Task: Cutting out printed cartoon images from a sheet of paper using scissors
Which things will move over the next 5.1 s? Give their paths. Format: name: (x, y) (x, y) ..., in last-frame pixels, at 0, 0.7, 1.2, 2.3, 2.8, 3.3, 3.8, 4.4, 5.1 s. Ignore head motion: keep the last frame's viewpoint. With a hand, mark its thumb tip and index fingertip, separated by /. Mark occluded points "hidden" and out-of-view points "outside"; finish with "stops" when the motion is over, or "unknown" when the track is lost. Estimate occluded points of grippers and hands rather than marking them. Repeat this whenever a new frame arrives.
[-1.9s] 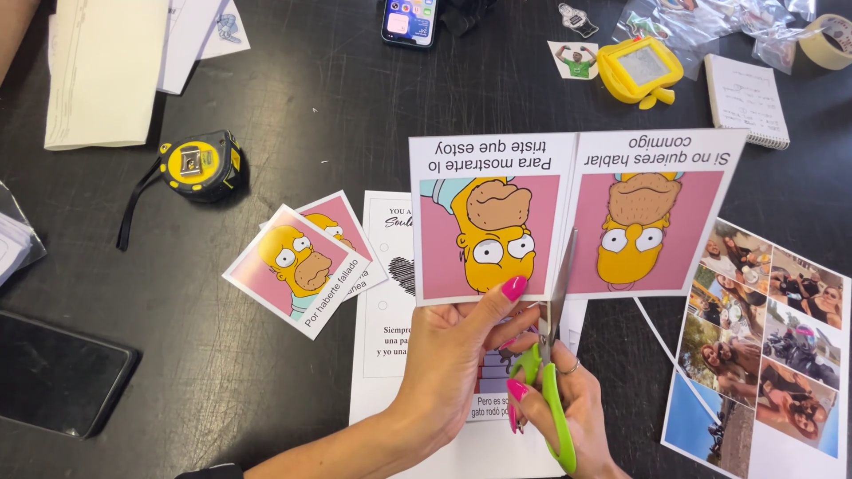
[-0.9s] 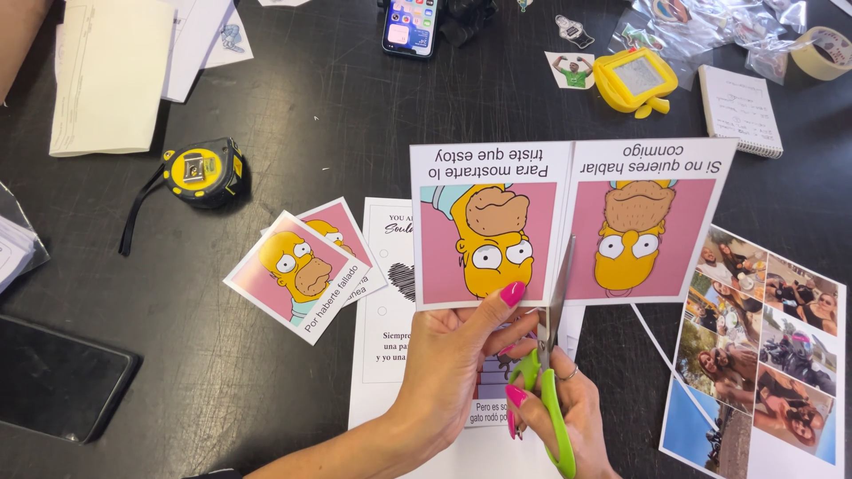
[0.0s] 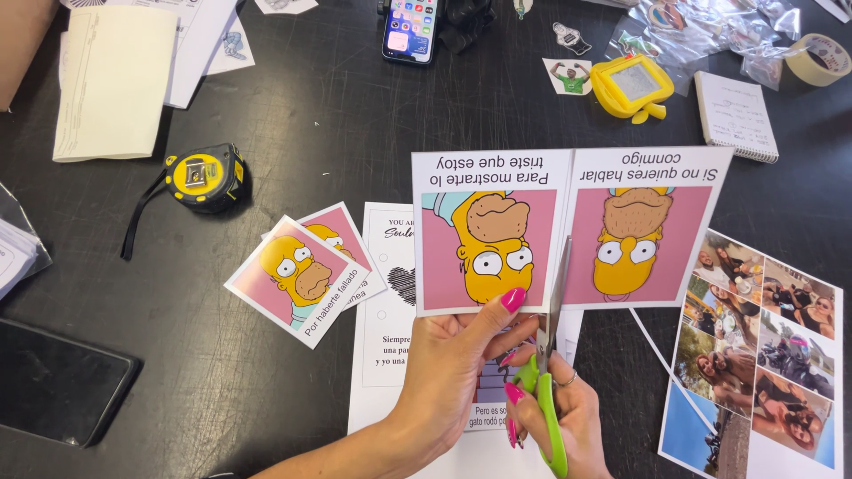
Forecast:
green-handled scissors: (546, 355) (544, 353) (544, 353) (559, 352) (559, 352) (559, 352) (561, 353) stops
Homer card reading 'Para mostrarte lo triste que estoy': (490, 233) (491, 232) (491, 233) (520, 260) (521, 259) (521, 261) (520, 261) (525, 270) (526, 272)
Homer card reading 'Si no quieres hablar conmigo': (639, 229) (635, 228) (632, 226) (650, 263) (649, 264) (649, 263) (649, 264) (652, 274) (645, 275)
left hand: (516, 301)/(521, 307) (519, 298)/(522, 296) (518, 301)/(522, 290) (541, 325)/(550, 339) (545, 323)/(554, 341) (545, 325)/(551, 333) (545, 325)/(557, 343) (550, 335)/(556, 336) (550, 335)/(555, 332)
right hand: (510, 390)/(510, 362) (514, 393)/(512, 364) (514, 391)/(510, 369) (529, 373)/(525, 355) (530, 375)/(525, 355) (529, 374)/(525, 354) (531, 376)/(524, 354) (533, 366)/(531, 352) (533, 366)/(530, 340)

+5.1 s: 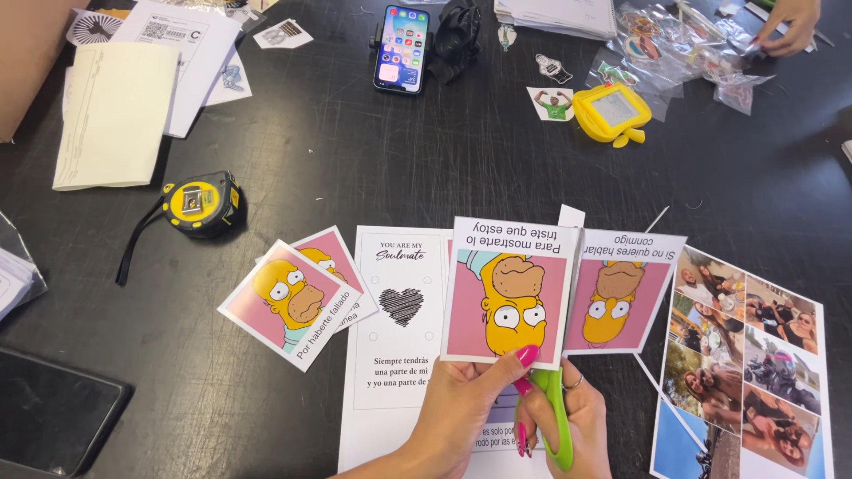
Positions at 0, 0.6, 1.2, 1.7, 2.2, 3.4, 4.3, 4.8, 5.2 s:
green-handled scissors: (551, 374) (546, 377) (663, 341) outside (755, 340) (564, 361) stops
Homer card reading 'Para mostrarte lo triste que estoy': (510, 291) (507, 294) (272, 329) stops
Homer card reading 'Si no quieres hablar conmigo': (620, 293) (604, 312) (604, 312) (606, 329) (551, 157) (526, 218) stops
left hand: (532, 353)/(538, 349) (526, 352)/(534, 344) (406, 391)/(428, 380) (602, 323)/(615, 264) (547, 223)/(534, 208) (547, 284)/(549, 275) (546, 288)/(550, 285) (549, 288)/(552, 279) (547, 285)/(549, 275)
right hand: (520, 384)/(517, 358) (513, 385)/(508, 376) (613, 366)/(618, 354) (763, 351)/(786, 340) (689, 355)/(688, 326) (531, 392)/(528, 364) (529, 395)/(528, 369) stops

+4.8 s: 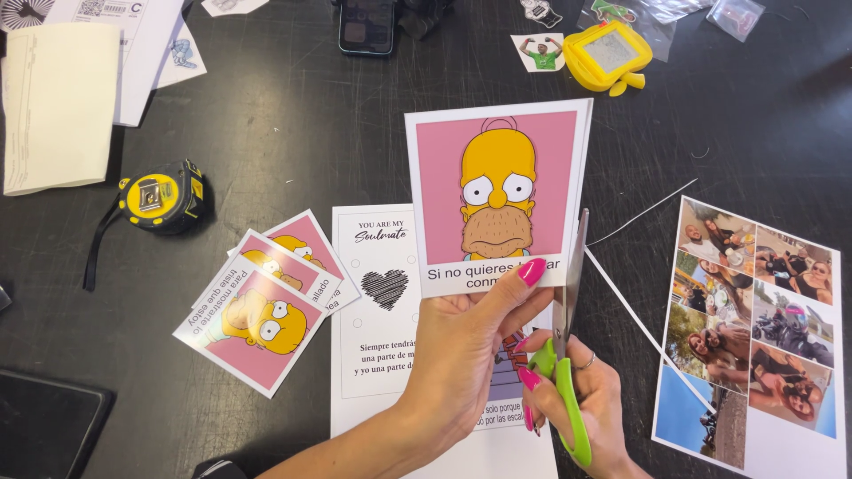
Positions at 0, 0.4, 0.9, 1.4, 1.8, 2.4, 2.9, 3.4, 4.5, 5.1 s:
green-handled scissors: (560, 339) (559, 338) (561, 335) (561, 333) (559, 331) (582, 318) (619, 309) stops
Homer card reading 'Si no quieres hablar conmigo': (498, 200) (498, 199) (498, 200) (498, 201) (499, 200) (541, 173) (577, 229) stops
left hand: (532, 272)/(539, 259) (530, 269)/(535, 254) (530, 273)/(535, 255) (530, 272)/(540, 258) (529, 271)/(535, 257) (485, 213)/(470, 193) (527, 266)/(532, 227) (528, 266)/(540, 235) stops
right hand: (527, 379)/(526, 349) (529, 376)/(527, 352) (530, 379)/(526, 352) (532, 377)/(525, 354) (533, 378)/(525, 352) (546, 354)/(542, 338) (568, 342)/(572, 332) (574, 340)/(573, 320) stops

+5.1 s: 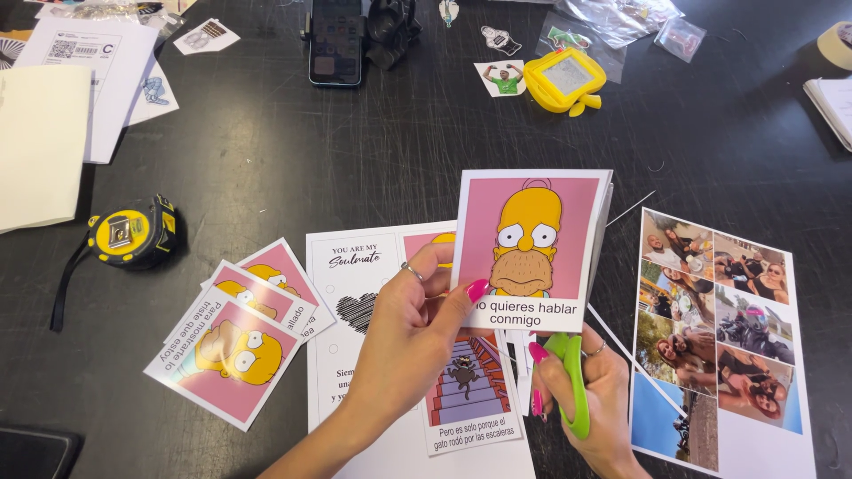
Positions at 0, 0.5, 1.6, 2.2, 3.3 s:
green-handled scissors: (578, 325) (577, 325) (595, 324) (594, 322) (602, 304)
Homer card reading 'Si no quieres hablar conmigo': (528, 250) (527, 251) (543, 269) (539, 268) (216, 370)
left hand: (480, 285)/(493, 252) (480, 286)/(494, 251) (494, 300)/(505, 283) (492, 299)/(506, 273) (166, 417)/(113, 374)
right hand: (536, 352)/(532, 331) (535, 350)/(531, 335) (548, 347)/(545, 329) (545, 345)/(544, 330) (563, 337)/(563, 309)

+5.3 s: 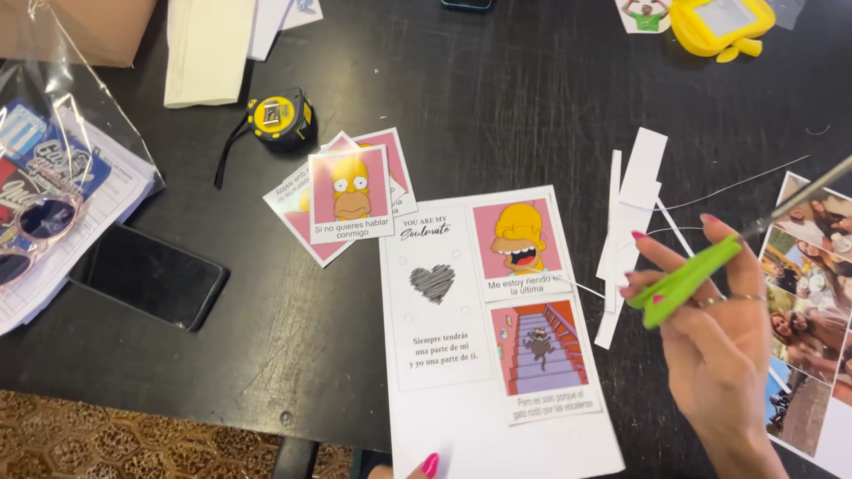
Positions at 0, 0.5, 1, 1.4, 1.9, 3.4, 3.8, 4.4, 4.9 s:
green-handled scissors: (739, 241) (797, 337) (759, 377) outside (760, 353) outside (822, 296) (829, 280) (639, 304)
Homer card reading 'Para mostrarte lo triste que estoy': (304, 213) (304, 213) (304, 213) (316, 216) (288, 179) stops
Homer card reading 'Si no quieres hablar conmigo': (350, 194) (350, 194) (350, 194) (361, 222) (322, 203) stops
Homer card reading 'Por haberte fallado': (342, 144) (342, 144) (342, 144) (381, 192) (366, 162) stops
pink Homer card with caption: (389, 162) (389, 162) (389, 162) (410, 227) (373, 206) stops
printed sheet with cartoons and a heart: hidden (533, 231) (567, 316) (634, 361) (570, 340) (525, 195) (509, 190) (518, 196) (352, 86)
right hand: (668, 307)/(705, 226) (727, 372)/(740, 321) (688, 419)/(724, 374) (770, 436)/(798, 438) (709, 406)/(771, 342) (785, 354)/outside (756, 329)/(760, 283) (716, 298)/(782, 266) (610, 338)/(598, 284)

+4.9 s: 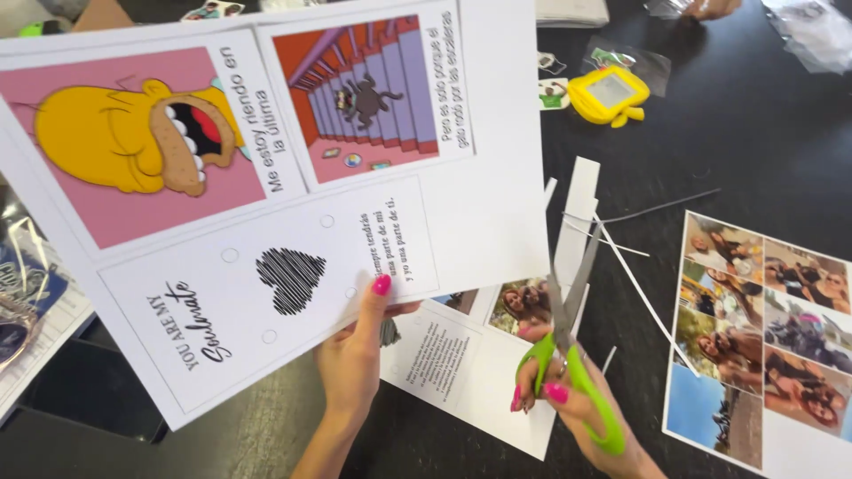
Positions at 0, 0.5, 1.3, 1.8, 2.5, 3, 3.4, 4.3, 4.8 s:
green-handled scissors: (564, 349) (799, 303) outside (848, 262) outside (836, 206) (577, 308) (523, 322) (519, 324)
printed sheet with cartoons and a heart: (293, 200) (454, 226) (609, 218) (540, 174) (557, 197) (488, 94) (262, 70) (379, 98) (384, 99)
left hand: (390, 287)/(387, 266) (409, 337)/(421, 331) (479, 302)/(457, 292) (376, 258)/(410, 240) (577, 437)/(584, 398) (463, 256)/(469, 235) (232, 197)/(181, 137) (292, 197)/(274, 151) (296, 193)/(280, 143)
right hand: (544, 383)/(531, 334) (703, 315)/(749, 275) (728, 264)/(808, 244) (771, 221)/outside (814, 198)/outside (711, 221)/(765, 203) (581, 326)/(539, 320) (497, 378)/(477, 331) (492, 377)/(476, 329)

